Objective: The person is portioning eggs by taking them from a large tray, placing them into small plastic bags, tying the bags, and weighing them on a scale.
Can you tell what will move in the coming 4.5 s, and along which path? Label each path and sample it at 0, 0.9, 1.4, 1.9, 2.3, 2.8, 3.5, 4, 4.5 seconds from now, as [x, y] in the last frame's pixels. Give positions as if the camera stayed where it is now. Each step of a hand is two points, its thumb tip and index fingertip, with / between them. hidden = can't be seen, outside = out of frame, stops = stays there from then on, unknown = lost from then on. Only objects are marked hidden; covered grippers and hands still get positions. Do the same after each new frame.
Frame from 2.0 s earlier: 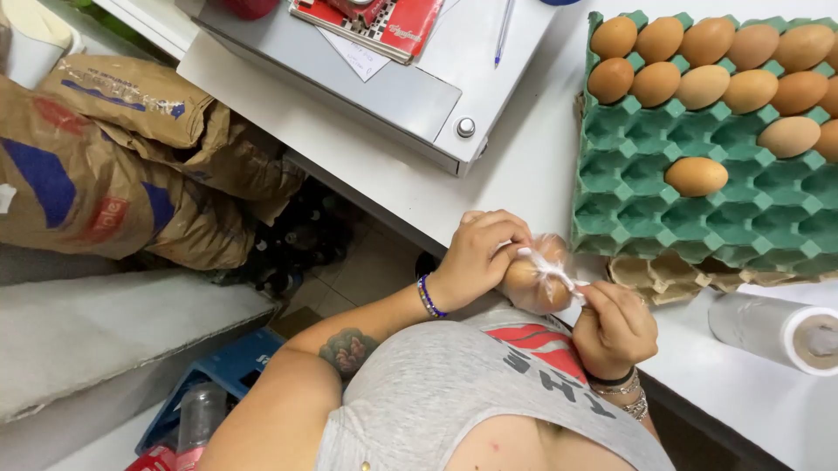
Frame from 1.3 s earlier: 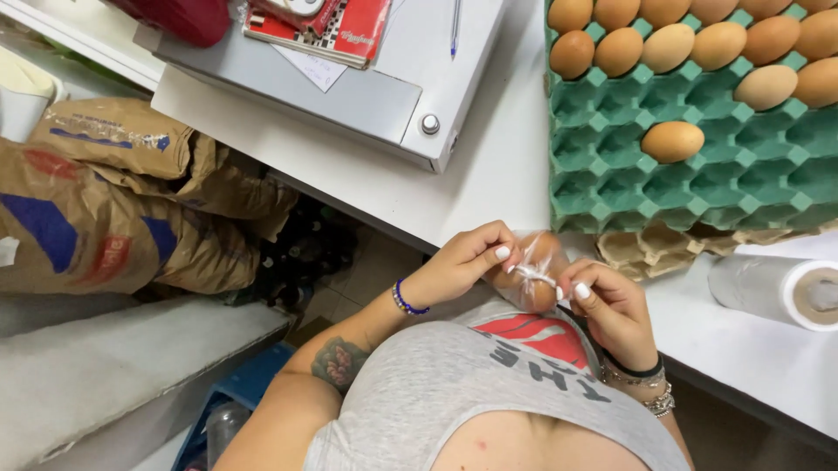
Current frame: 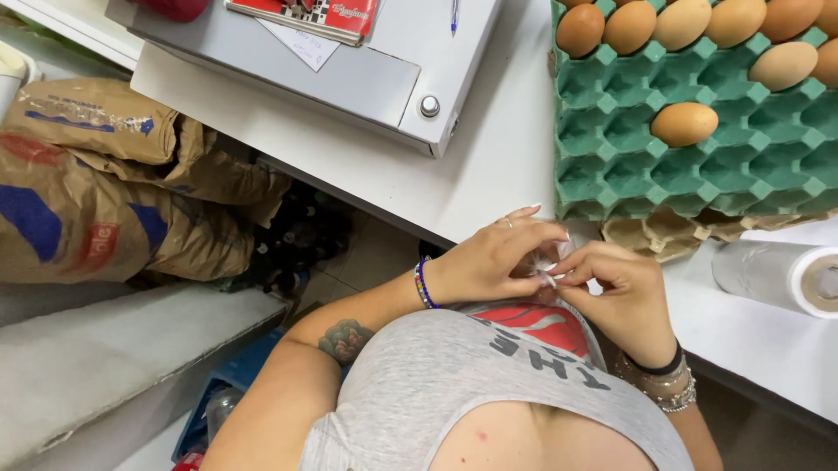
knotted clear bag of eggs: [540, 268] [533, 261] [525, 248] [579, 327] outside outside outside outside outside
left hand: [545, 278]/[568, 235] [539, 235]/[528, 238] [518, 312]/[513, 196] [549, 367]/[597, 280] outside outside outside outside outside
right hand: [548, 284]/[562, 287] [544, 284]/[551, 283] [544, 278]/[578, 242] [567, 363]/[611, 303] outside outside outside outside outside

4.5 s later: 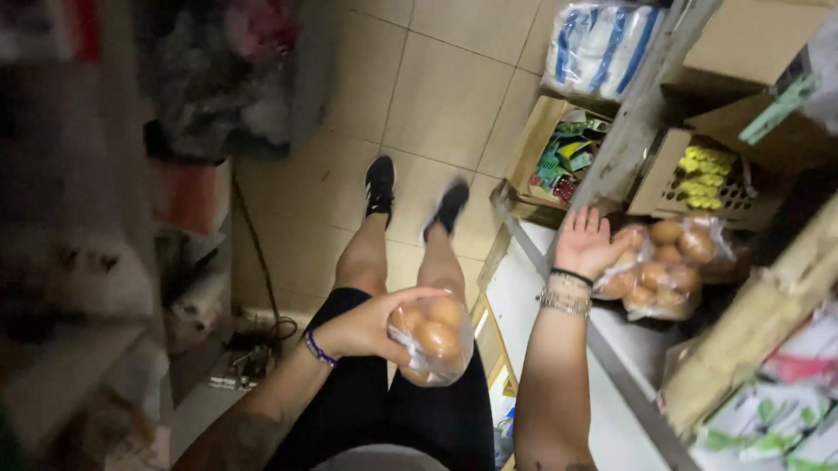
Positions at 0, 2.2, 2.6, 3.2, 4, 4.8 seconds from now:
knotted clear bag of eggs: [429, 338] [742, 206] [753, 218] [720, 180] hidden hidden
left hand: [420, 373]/[454, 295] [743, 214]/[745, 183] [744, 231]/[771, 180] [429, 265]/[432, 250] [415, 414]/[416, 406] outside

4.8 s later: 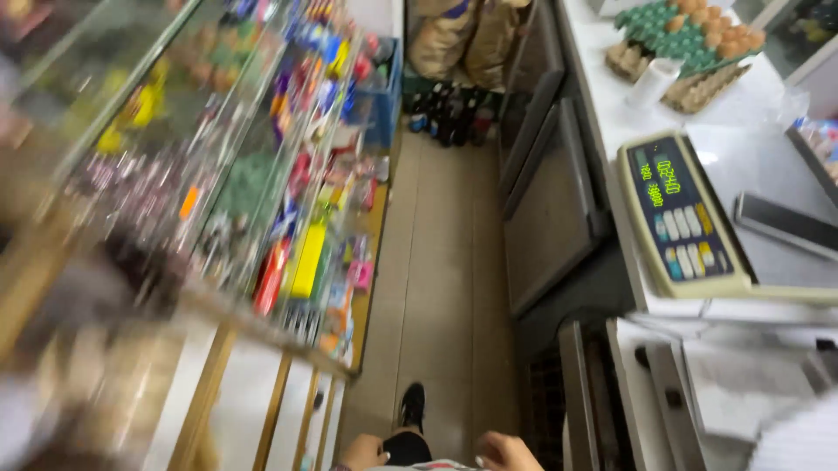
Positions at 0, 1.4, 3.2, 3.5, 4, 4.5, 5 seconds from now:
roll of plastic bags: [653, 82] [649, 32] outside [652, 65] [663, 88] stops
small clear plastic bag: hidden hidden [690, 97] [676, 71] [648, 47] [618, 38] [607, 9]
left hand: [392, 450]/[386, 451] [608, 64]/[632, 62] outside [638, 81]/[664, 69] [663, 28]/[676, 35] [637, 11]/[633, 18] outside
right hand: [479, 456]/[480, 449] [639, 75]/[656, 92] [719, 98]/[719, 93] [700, 74]/[697, 70] [664, 54]/[670, 55] [639, 42]/[633, 50] [620, 15]/[616, 29]

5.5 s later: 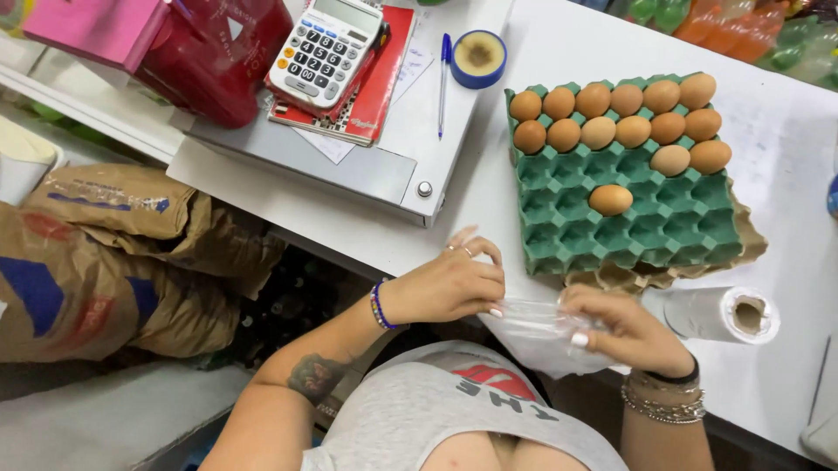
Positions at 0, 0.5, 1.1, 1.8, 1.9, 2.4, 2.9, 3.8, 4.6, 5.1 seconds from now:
small clear plastic bag: [546, 335] [543, 298] [521, 299] [496, 277] [495, 273] [518, 277] [508, 278] stops
pale beige egg: [670, 160] [673, 155] [685, 148] [491, 278] [486, 275] [508, 277] [501, 279] hidden hidden hidden
brown egg: [710, 156] [710, 156] [710, 156] [710, 156] [710, 156] [714, 146] [694, 171] hidden [504, 278] hidden
brown egg: [703, 124] [703, 124] [703, 124] [703, 124] [703, 124] [703, 124] [703, 124] [703, 124] [715, 122] [504, 285]
left hand: [502, 310]/[487, 303] [505, 301]/[478, 302] [474, 299]/[501, 289] [492, 325]/[517, 287] [493, 320]/[519, 284] [497, 289]/[524, 258] [490, 291]/[512, 255] [484, 282]/[506, 239] [477, 286]/[505, 252] [485, 290]/[506, 242]
right hand: [576, 339]/[564, 329] [686, 169]/[677, 157] [675, 136]/[673, 111] [506, 297]/[511, 301] [507, 299]/[511, 298] [696, 150]/[746, 135] [652, 207]/[686, 174] [501, 285]/[498, 277] [718, 135]/[725, 106] [508, 302]/[507, 273]

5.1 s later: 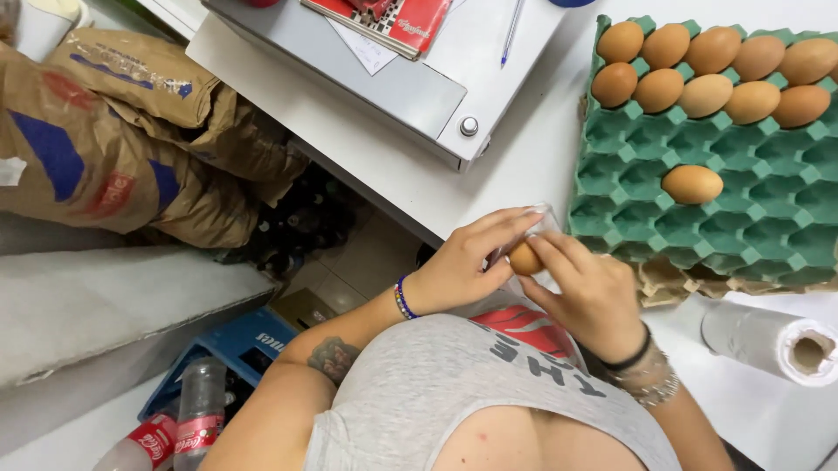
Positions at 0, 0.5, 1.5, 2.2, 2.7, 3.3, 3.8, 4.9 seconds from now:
small clear plastic bag: [532, 249] [531, 243] [532, 246] [521, 212] [516, 233] stops
brown egg: [621, 42] [621, 42] [621, 42] [621, 42] [621, 42] [616, 41] [618, 38] [646, 118]
brown egg: [614, 85] [614, 85] [614, 85] [614, 85] [614, 85] [615, 78] [620, 75] [633, 177]
left hand: [505, 260]/[543, 213] [498, 259]/[538, 218] [498, 249]/[543, 209] [486, 243]/[528, 199] [487, 237]/[520, 193] stops
right hand: [526, 277]/[533, 246] [522, 264]/[514, 266] unknown

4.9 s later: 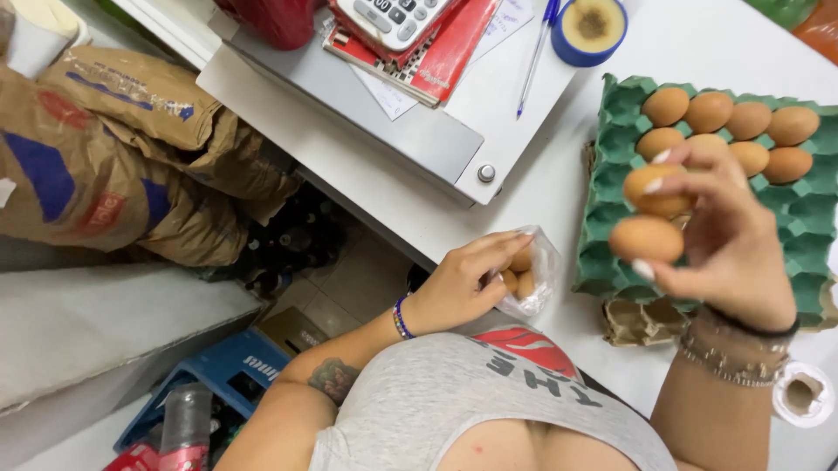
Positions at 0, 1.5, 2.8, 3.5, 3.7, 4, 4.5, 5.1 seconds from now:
small clear plastic bag: [526, 275] [536, 256] [535, 325] [555, 325] [541, 317] [530, 317] stops
left hand: [494, 277]/[531, 238] [495, 270]/[542, 254] [515, 293]/[516, 295] [540, 323]/[576, 307] [546, 324]/[550, 310] [534, 293]/[535, 301] [539, 289]/[543, 288] [527, 275]/[534, 281]
right hand: [633, 259]/[647, 190] [521, 284]/[530, 260] [593, 332]/[575, 341] [552, 320]/[539, 328] [552, 326]/[539, 331] [553, 317]/[547, 309] [544, 307]/[541, 300] [559, 336]/[548, 334]

